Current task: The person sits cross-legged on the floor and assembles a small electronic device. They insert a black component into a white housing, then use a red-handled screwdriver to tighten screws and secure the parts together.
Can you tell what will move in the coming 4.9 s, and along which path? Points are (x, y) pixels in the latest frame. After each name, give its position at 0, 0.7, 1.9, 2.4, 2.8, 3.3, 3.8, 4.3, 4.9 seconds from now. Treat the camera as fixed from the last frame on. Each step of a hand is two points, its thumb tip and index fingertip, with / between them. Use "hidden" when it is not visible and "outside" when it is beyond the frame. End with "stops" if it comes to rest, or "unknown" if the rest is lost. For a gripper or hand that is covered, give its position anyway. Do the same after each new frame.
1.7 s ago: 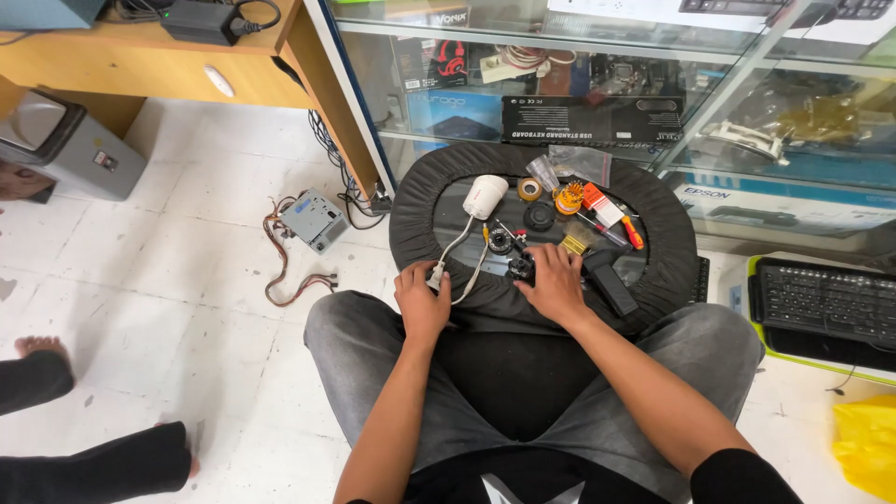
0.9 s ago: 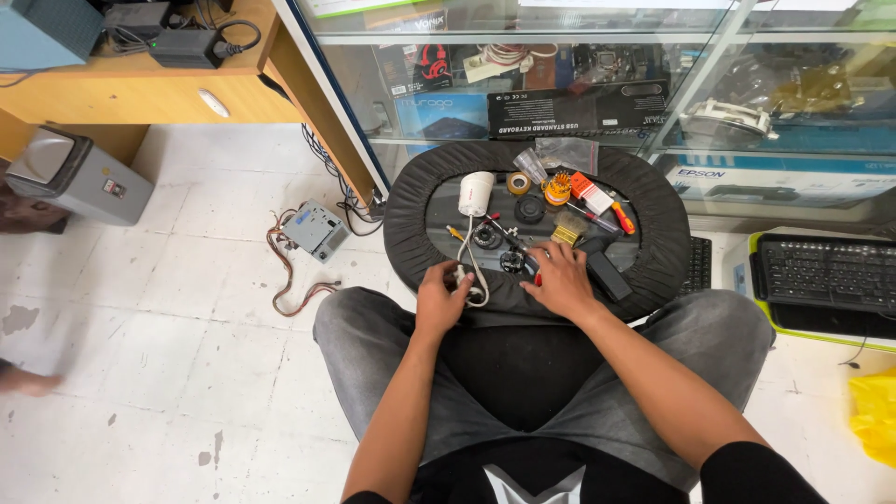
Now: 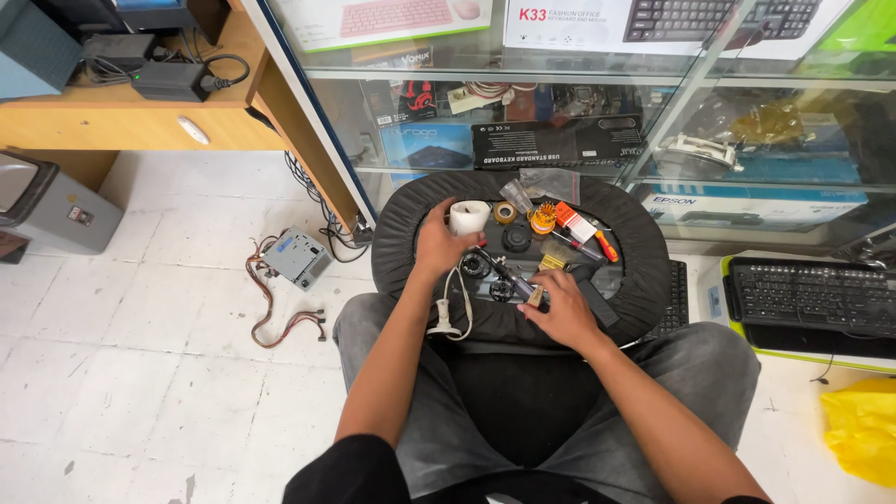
white cylindrical camera housing with cable: (469, 218) (474, 295) (461, 309) (467, 300) (478, 288) (481, 287) (479, 286) (476, 300) (479, 299)
round black camera module: (503, 290) (507, 287) (511, 278) (523, 296) (516, 313) (512, 305) (510, 307) (514, 310) (507, 307)
left hand: (482, 237)/(451, 201) (477, 312)/(461, 274) (453, 303)/(458, 299) (463, 298)/(459, 294) (473, 299)/(470, 296) (469, 300)/(470, 299) (474, 303)/(476, 299) stops
right hand: (524, 312)/(530, 282) (504, 305)/(507, 272) (512, 300)/(511, 264) (532, 306)/(533, 279) (518, 325)/(519, 293) (529, 315)/(516, 284) (533, 306)/(514, 287) (536, 308)/(511, 288) (526, 305)/(509, 289)

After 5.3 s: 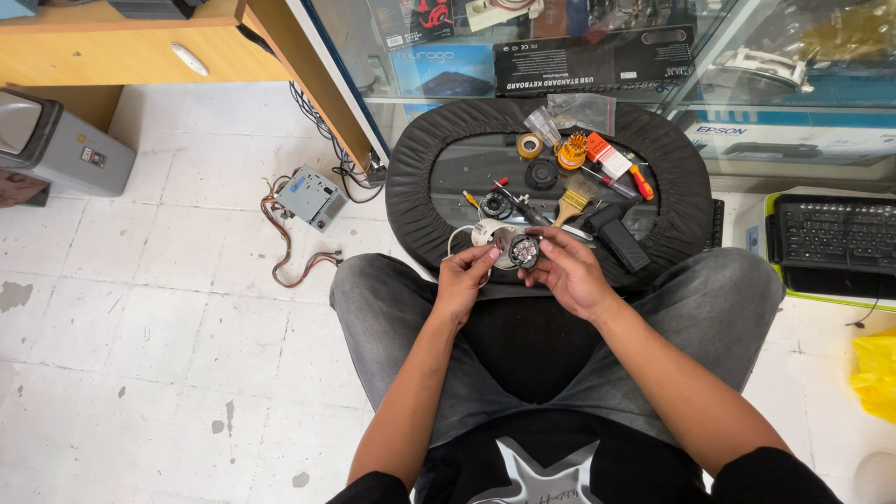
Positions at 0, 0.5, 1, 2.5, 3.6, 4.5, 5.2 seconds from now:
white cylindrical camera housing with cable: (497, 242) (500, 244) (504, 240) (520, 239) stops
round black camera module: (524, 251) (529, 265) (552, 270) (556, 267) (544, 259) stops
right hand: (543, 244)/(528, 231) (540, 240)/(525, 236) (566, 225)/(528, 248) (577, 235)/(537, 250) (527, 280)/(556, 222) (527, 273)/(554, 236) (527, 271)/(550, 236)

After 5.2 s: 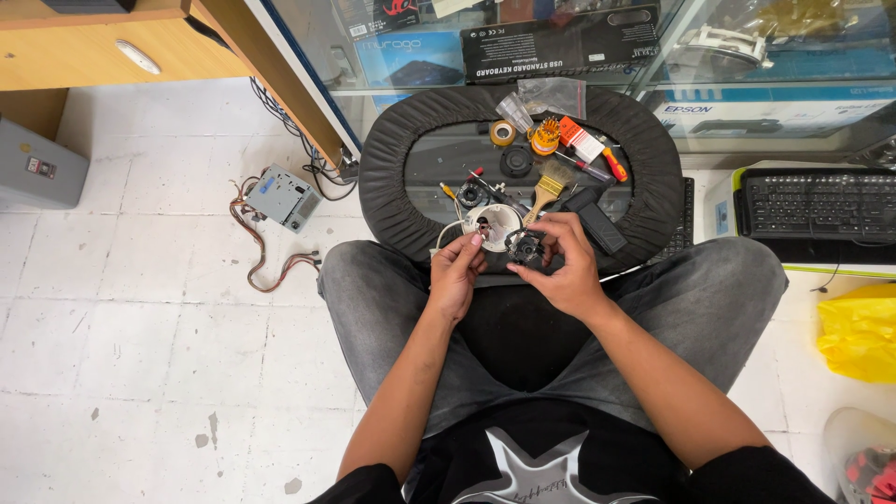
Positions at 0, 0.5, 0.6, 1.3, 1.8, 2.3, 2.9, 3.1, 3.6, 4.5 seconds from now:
round black camera module: (525, 248) (523, 241) (518, 239) (518, 246) (514, 246) stops
left hand: (481, 236)/(488, 231) (485, 238)/(490, 232) (494, 241)/(494, 235) (503, 252)/(496, 243) (503, 251)/(496, 244) (503, 252)/(498, 245) (500, 249)/(494, 244) (499, 249)/(494, 244) (494, 240)/(495, 236) (499, 247)/(491, 242)
right hand: (509, 262)/(530, 225) (514, 266)/(530, 219) (520, 256)/(529, 214) (534, 236)/(521, 224) (521, 250)/(519, 225) (518, 244)/(511, 234) (514, 245)/(511, 235) (514, 244)/(511, 235) (521, 240)/(513, 230) (524, 241)/(514, 231)

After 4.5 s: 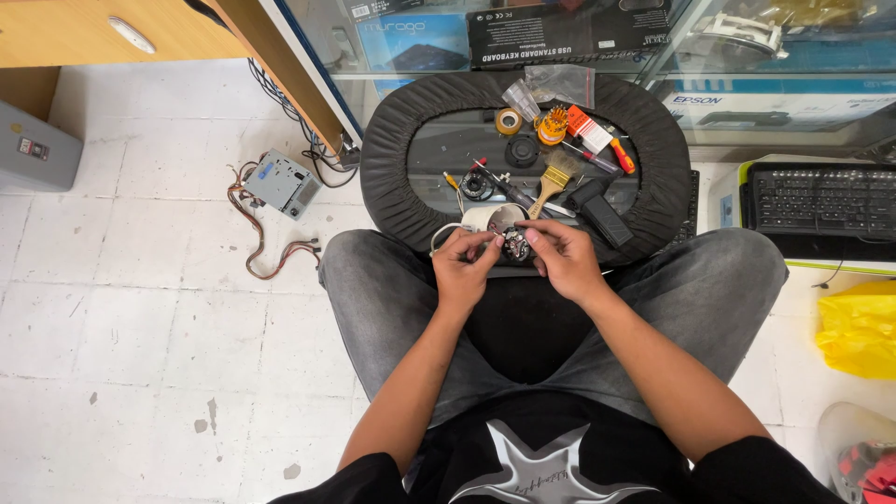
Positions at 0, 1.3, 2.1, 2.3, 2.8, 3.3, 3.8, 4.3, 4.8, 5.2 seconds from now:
right hand: (530, 233)/(520, 223) (516, 240)/(514, 226) (522, 232)/(511, 224) (520, 235)/(512, 225) (518, 237)/(511, 224) (520, 237)/(514, 224) (521, 229)/(509, 219) (508, 243)/(505, 220) (517, 238)/(514, 217) (518, 236)/(514, 216)

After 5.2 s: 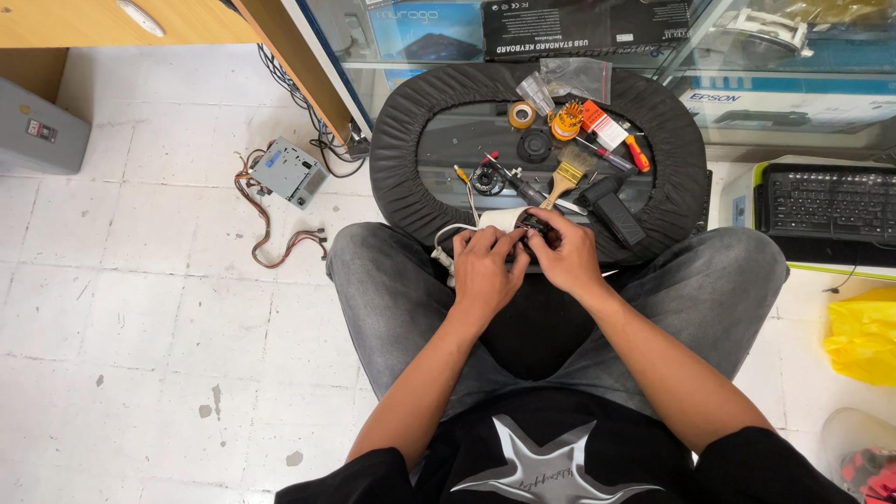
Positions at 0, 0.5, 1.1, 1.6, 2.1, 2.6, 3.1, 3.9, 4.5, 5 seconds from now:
left hand: (516, 246)/(522, 234) (519, 247)/(524, 233) (520, 249)/(523, 231) (523, 254)/(525, 231) (517, 248)/(521, 230) (517, 263)/(510, 202) stops

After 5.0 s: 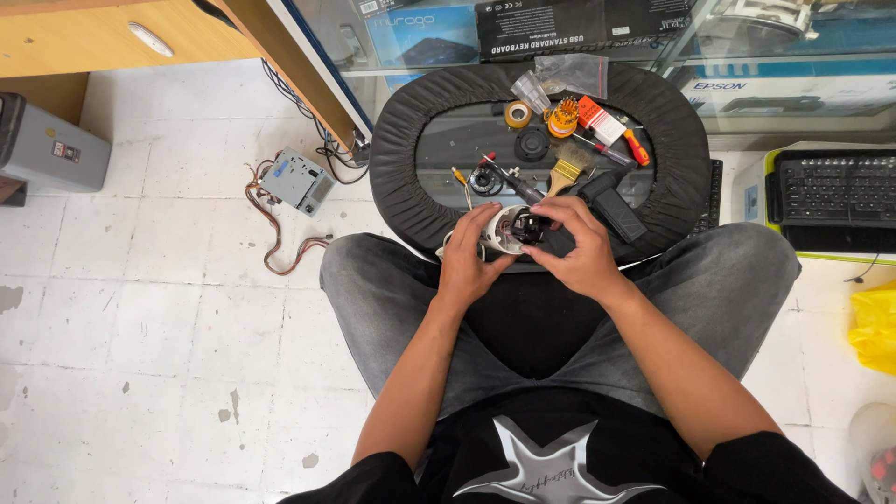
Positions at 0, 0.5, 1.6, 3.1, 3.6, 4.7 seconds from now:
round black camera module: (528, 227) (526, 235) (517, 236) (518, 236) (513, 234) (503, 237)
left hand: (515, 250)/(499, 207) (524, 260)/(505, 211) (523, 257)/(501, 210) (521, 257)/(507, 212) (523, 257)/(501, 208) (489, 250)/(495, 205)
right hand: (522, 245)/(532, 210) (516, 256)/(536, 214) (516, 255)/(532, 222) (520, 254)/(515, 227) (518, 256)/(538, 204) (528, 240)/(529, 218)

